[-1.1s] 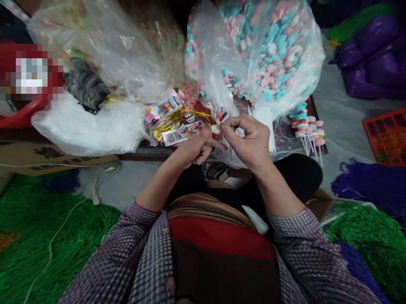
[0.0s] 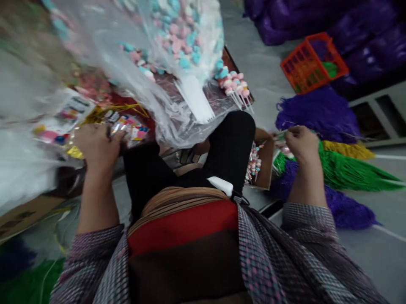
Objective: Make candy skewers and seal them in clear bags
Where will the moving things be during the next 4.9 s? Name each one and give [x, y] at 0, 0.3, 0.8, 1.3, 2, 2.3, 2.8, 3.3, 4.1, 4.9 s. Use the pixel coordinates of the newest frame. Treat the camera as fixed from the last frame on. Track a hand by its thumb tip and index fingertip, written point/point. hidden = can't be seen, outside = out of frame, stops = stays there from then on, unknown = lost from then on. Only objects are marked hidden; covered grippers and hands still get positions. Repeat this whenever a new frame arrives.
blue, pink and white candy skewer: hidden hidden hidden hidden hidden hidden hidden [232, 81] [230, 82] [197, 121]
small clear bag with colorful print: [124, 128] [128, 128] [157, 130] [164, 130] [168, 134] [165, 126] [170, 129] [160, 124] [151, 122] [160, 133]
left hand: [124, 128]/[120, 128] [115, 119]/[115, 119] [151, 125]/[155, 123] [151, 124]/[157, 124] [164, 131]/[155, 143] [158, 127]/[159, 141] [164, 125]/[162, 142] [142, 116]/[148, 133] [138, 121]/[150, 137] [140, 125]/[150, 142]

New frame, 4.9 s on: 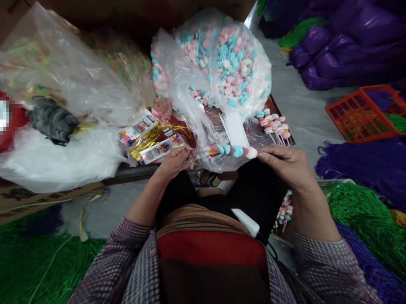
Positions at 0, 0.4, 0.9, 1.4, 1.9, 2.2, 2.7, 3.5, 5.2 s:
blue, pink and white candy skewer: [236, 151] [230, 160] [224, 153] [216, 153] [208, 150] [203, 148] [195, 144] [203, 131] [229, 152]
small clear bag with colorful print: [202, 155] [207, 162] [209, 149] [203, 144] [197, 136] [194, 135] [191, 139] [202, 129] [229, 151]
left hand: [191, 146]/[190, 159] [201, 154]/[192, 166] [184, 133]/[211, 139] [205, 144]/[203, 152] [215, 145]/[216, 147] [213, 143]/[211, 150] [201, 132]/[204, 141] [223, 155]/[210, 164] [221, 167]/[224, 155]
right hand: [255, 154]/[252, 154] [249, 161]/[246, 163] [238, 161]/[237, 167] [227, 166]/[224, 166] [219, 164]/[214, 168] [216, 168]/[213, 170] [210, 167]/[208, 171] [215, 163]/[214, 170] [213, 165]/[209, 160]

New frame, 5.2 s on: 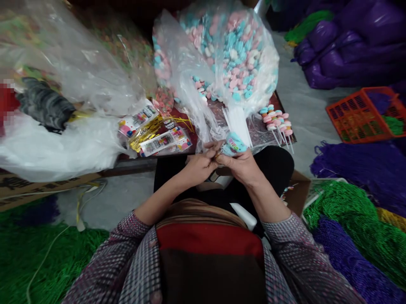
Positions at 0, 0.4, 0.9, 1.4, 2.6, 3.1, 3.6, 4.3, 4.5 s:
blue, pink and white candy skewer: [232, 146] [225, 149] [223, 148] [217, 150] stops
small clear bag with colorful print: [232, 145] [225, 148] [222, 147] [216, 149] stops
left hand: [223, 161]/[226, 150] [217, 156]/[219, 152] [212, 149]/[211, 141] [209, 141]/[207, 140] [197, 134]/[194, 131] [195, 137]/[195, 133] [197, 143]/[199, 136] [198, 136]/[195, 136] [198, 136]/[194, 136]
right hand: [216, 159]/[212, 154] [214, 160]/[207, 145] [224, 154]/[217, 141] [220, 157]/[215, 143] [228, 160]/[228, 165] [227, 161]/[227, 164] [229, 161]/[227, 161] stops

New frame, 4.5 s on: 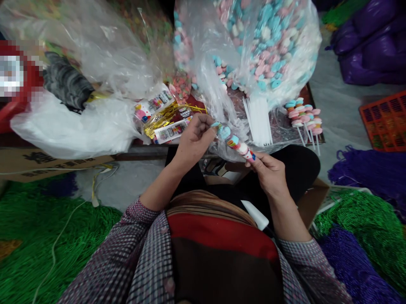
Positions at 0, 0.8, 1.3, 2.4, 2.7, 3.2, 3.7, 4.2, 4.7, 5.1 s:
left hand: [219, 125]/[213, 125] [218, 128]/[219, 126] [220, 130]/[229, 126] [222, 131]/[221, 127] [224, 131]/[227, 131] [220, 134]/[222, 127] [215, 136]/[224, 132] [215, 132]/[224, 135] [223, 131]/[230, 123] [220, 135]/[233, 129]
right hand: [247, 157]/[245, 156] [249, 156]/[247, 155] [248, 158]/[246, 153] [247, 158]/[244, 156] [245, 158]/[244, 159] [248, 156]/[246, 164] [254, 159]/[251, 165] [253, 162]/[247, 164] [254, 163]/[248, 167] [253, 165]/[246, 163]

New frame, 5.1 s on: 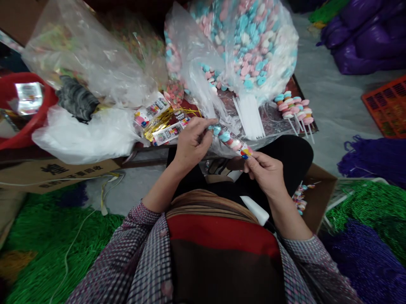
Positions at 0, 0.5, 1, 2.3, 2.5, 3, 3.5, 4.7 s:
blue, pink and white candy skewer: [228, 139] [226, 138] [226, 138] [227, 143] [228, 142] [228, 139] [222, 132] [228, 134]
small clear bag with colorful print: [228, 139] [226, 137] [224, 137] [226, 142] [227, 142] [227, 138] [222, 131] [226, 133]
left hand: [210, 131]/[220, 123] [211, 129]/[215, 117] [205, 122]/[209, 111] [210, 122]/[216, 122] [211, 123]/[218, 123] [208, 126]/[214, 119] [201, 116]/[208, 116] [210, 122]/[207, 121]

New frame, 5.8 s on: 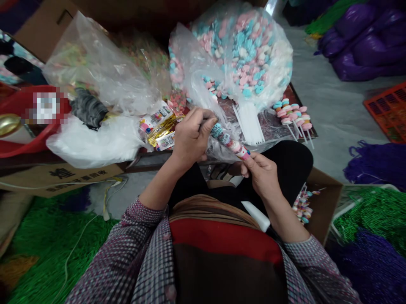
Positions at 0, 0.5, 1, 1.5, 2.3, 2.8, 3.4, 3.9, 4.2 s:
left hand: [217, 118]/[213, 123] [212, 122]/[210, 121] [215, 124]/[214, 125] [219, 134]/[216, 126] [218, 133]/[212, 124] [214, 126]/[209, 127] [216, 128]/[210, 129] [210, 126]/[210, 126] [210, 124]/[209, 127]
right hand: [243, 155]/[239, 160] [244, 154]/[241, 162] [245, 154]/[240, 162] [242, 155]/[238, 161] [232, 160]/[226, 161] [233, 158]/[229, 164] [233, 158]/[234, 172] stops

